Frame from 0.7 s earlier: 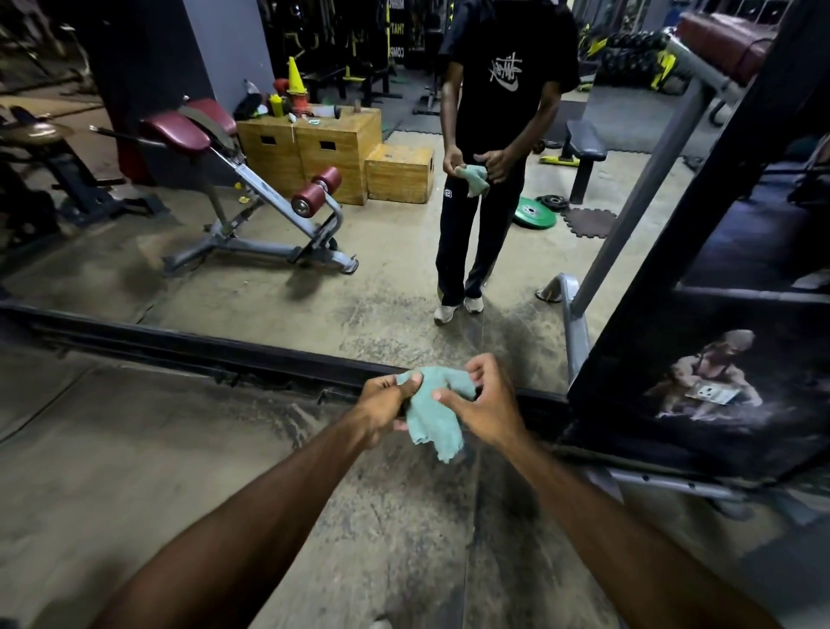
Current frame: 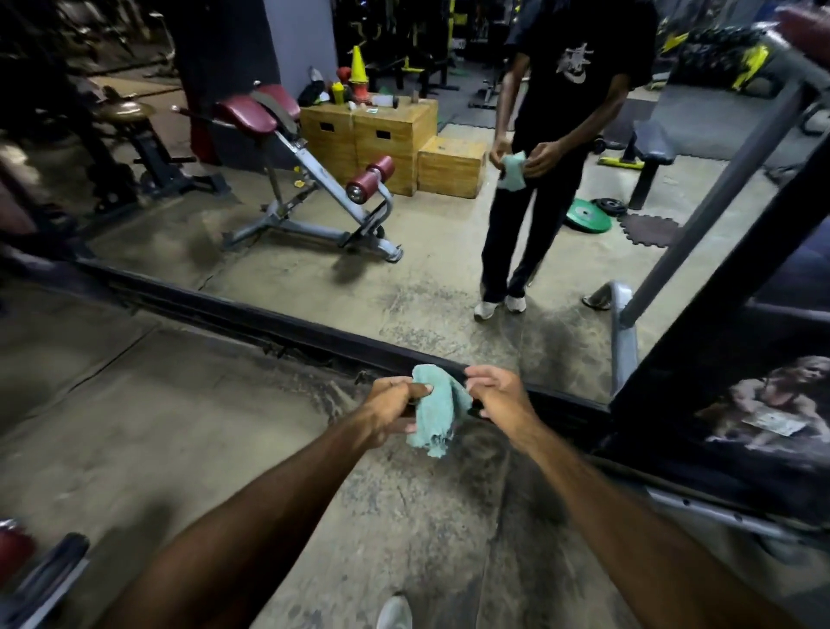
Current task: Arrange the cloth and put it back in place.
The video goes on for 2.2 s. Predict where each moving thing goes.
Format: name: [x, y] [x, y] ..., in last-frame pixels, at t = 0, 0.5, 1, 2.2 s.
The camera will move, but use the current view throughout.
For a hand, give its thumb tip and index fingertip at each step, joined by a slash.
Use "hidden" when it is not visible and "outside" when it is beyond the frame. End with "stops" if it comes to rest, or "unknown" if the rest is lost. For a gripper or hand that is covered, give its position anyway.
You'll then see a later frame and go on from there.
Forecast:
light teal cloth: [438, 407] [279, 466] outside outside
left hand: [430, 393]/[431, 392] [252, 461]/[248, 467] outside outside
right hand: [470, 389]/[464, 376] [286, 452]/[288, 439] [25, 519]/[38, 494] outside

